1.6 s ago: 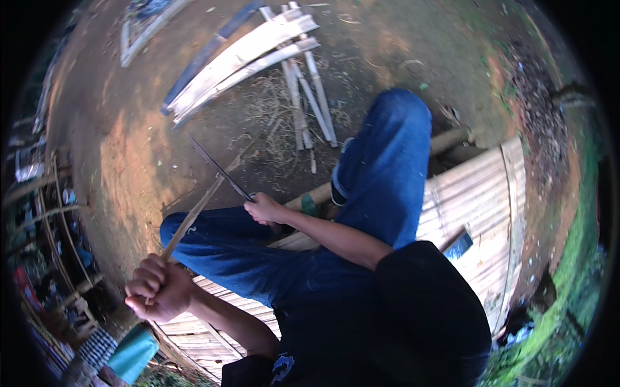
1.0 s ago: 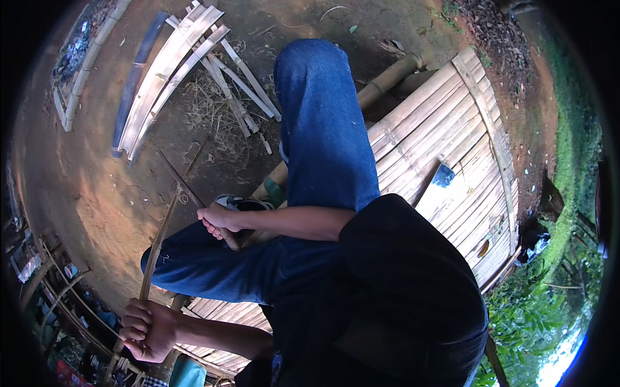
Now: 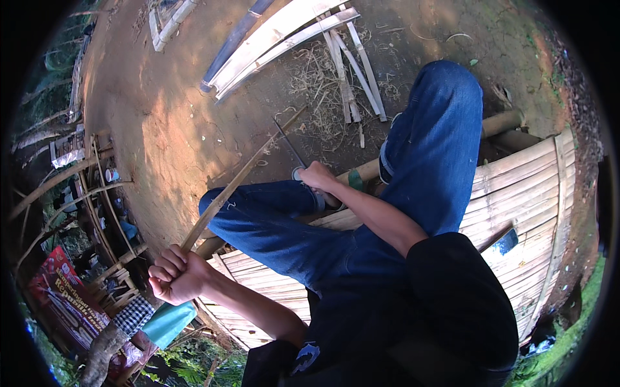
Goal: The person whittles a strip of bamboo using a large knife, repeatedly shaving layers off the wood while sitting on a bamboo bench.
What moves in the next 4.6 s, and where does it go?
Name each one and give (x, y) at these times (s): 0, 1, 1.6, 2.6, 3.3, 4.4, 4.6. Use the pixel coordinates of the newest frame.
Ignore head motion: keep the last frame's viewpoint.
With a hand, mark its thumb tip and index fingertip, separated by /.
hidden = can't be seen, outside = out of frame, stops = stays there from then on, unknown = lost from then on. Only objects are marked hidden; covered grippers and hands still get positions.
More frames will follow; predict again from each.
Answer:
large knife: (296, 155) (284, 177) (281, 171) (295, 156) (304, 135) (377, 87) (368, 96)
thin bamboo strip with one dark side: (232, 185) (231, 181) (229, 187) (215, 226) (207, 238) (208, 291) (187, 269)
left hand: (147, 280)/(170, 282) (144, 276)/(169, 277) (148, 278)/(174, 280) (152, 372)/(172, 371) (156, 364)/(175, 362) (148, 352)/(168, 351) (147, 350)/(168, 350)
right hand: (298, 172)/(308, 184) (281, 186)/(291, 192) (287, 184)/(294, 190) (299, 174)/(309, 180) (308, 154)/(319, 161) (363, 86)/(361, 101) (357, 91)/(355, 104)

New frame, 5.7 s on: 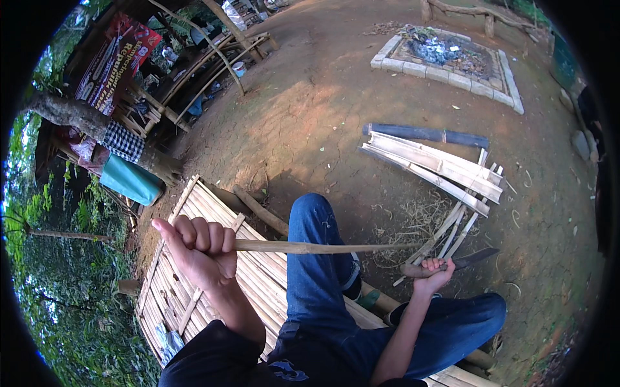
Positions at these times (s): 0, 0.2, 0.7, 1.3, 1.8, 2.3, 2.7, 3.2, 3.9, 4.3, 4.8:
large knife: (455, 264) (453, 263) (448, 245) (404, 220) (371, 216) (315, 232) (313, 223) (300, 233) (315, 217) (298, 211) (396, 236)
thin bamboo strip with one dark side: (295, 248) (306, 250) (314, 209) (347, 239) (345, 231) (353, 240) (360, 246) (355, 242) (356, 237) (370, 243) (380, 254)
left hand: (155, 222)/(191, 246) (185, 219)/(219, 250) (137, 222)/(168, 245) (257, 217)/(279, 240) (308, 204)/(318, 217) (278, 219)/(285, 228) (293, 235)/(296, 242) (284, 226)/(285, 232) (282, 220)/(285, 227) (295, 229)/(297, 241) (315, 252)/(312, 260)
right hand: (452, 258)/(443, 263) (450, 258)/(442, 264) (434, 247)/(427, 259) (374, 252)/(378, 264) (352, 265)/(361, 274) (323, 281)/(327, 289) (325, 281)/(326, 289) (319, 281)/(324, 286) (324, 265)/(324, 278) (318, 277)/(324, 281) (388, 254)/(379, 273)

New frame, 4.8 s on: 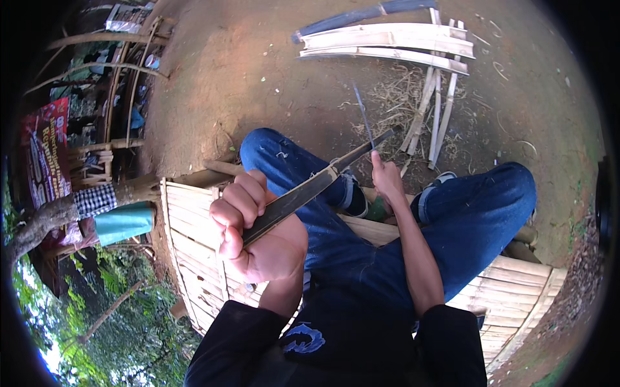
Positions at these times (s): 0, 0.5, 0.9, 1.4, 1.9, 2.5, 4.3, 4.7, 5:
large knife: (369, 131) (278, 140) (279, 151) (245, 159) (319, 129) (257, 161) (223, 160) (326, 129) (239, 167)
thin bamboo strip with one dark side: (325, 178) (298, 167) (290, 163) (297, 165) (307, 168) (298, 162) (309, 177) (330, 184) (319, 169)
left hand: (225, 227)/(241, 229) (196, 213)/(217, 216) (185, 203)/(211, 203) (190, 209)/(215, 208) (195, 219)/(221, 216) (184, 204)/(209, 204) (202, 219)/(224, 222) (222, 248)/(247, 247) (206, 222)/(232, 223)
right hand: (369, 155)/(369, 178) (304, 197)/(315, 214) (317, 190)/(336, 188) (295, 210)/(306, 217) (335, 175)/(340, 200) (293, 211)/(306, 223) (282, 214)/(299, 212) (340, 170)/(342, 184) (306, 210)/(318, 215)

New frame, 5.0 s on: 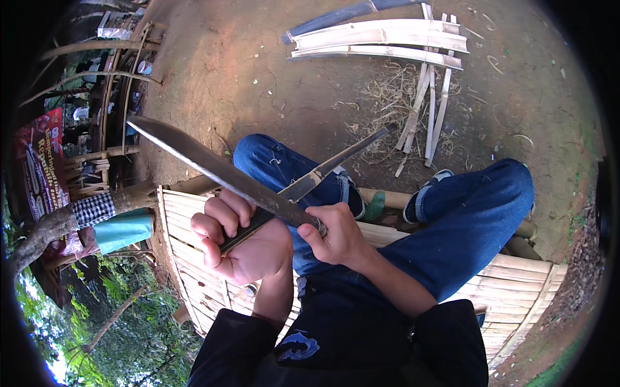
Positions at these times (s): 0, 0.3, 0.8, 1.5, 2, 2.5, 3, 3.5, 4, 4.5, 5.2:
large knife: (231, 177) (281, 147) (276, 149) (235, 161) (248, 169) (263, 165) (337, 156) (326, 151) (303, 156) (318, 149) (296, 159)
thin bamboo strip with one dark side: (309, 181) (306, 183) (301, 184) (316, 178) (323, 185) (323, 181) (331, 188) (309, 168) (311, 168) (322, 169) (319, 171)
left hand: (198, 241)/(224, 240) (197, 246)/(222, 243) (193, 241)/(217, 240) (225, 258)/(237, 246) (232, 264)/(241, 252) (233, 263)/(240, 249) (255, 282)/(263, 272) (200, 233)/(217, 235) (207, 236)/(220, 235) (216, 244)/(227, 240) (211, 240)/(221, 237)
right hand: (300, 220)/(312, 222) (312, 207)/(321, 219) (306, 208)/(315, 220) (311, 211)/(323, 232) (311, 226)/(323, 237) (315, 217)/(328, 234) (358, 203)/(367, 227) (344, 192)/(351, 225) (333, 199)/(347, 221) (333, 200)/(340, 228) (325, 205)/(335, 229)

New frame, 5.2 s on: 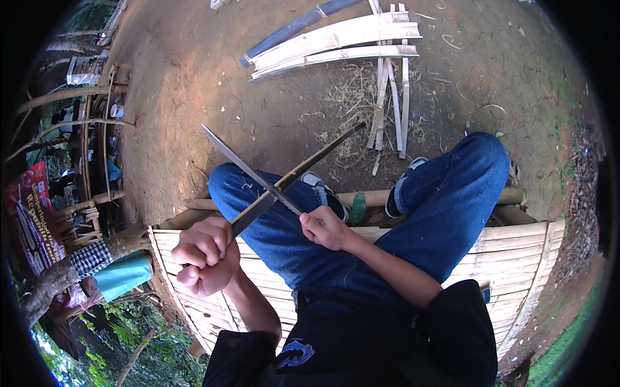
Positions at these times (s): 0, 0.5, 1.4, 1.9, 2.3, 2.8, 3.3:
large knife: (262, 181) (262, 187) (247, 204) (270, 175) (255, 180) (245, 175) (258, 175)
left hand: (190, 270)/(201, 266) (185, 271)/(196, 269) (178, 264)/(190, 263) (174, 258)/(185, 256) (177, 262)/(187, 258) (174, 262)/(184, 258) (181, 271)/(191, 267)
right hand: (297, 219)/(314, 239) (293, 227)/(305, 234) (290, 231)/(301, 238) (295, 212)/(308, 231) (289, 213)/(304, 233) (276, 212)/(295, 235) (282, 213)/(296, 234)

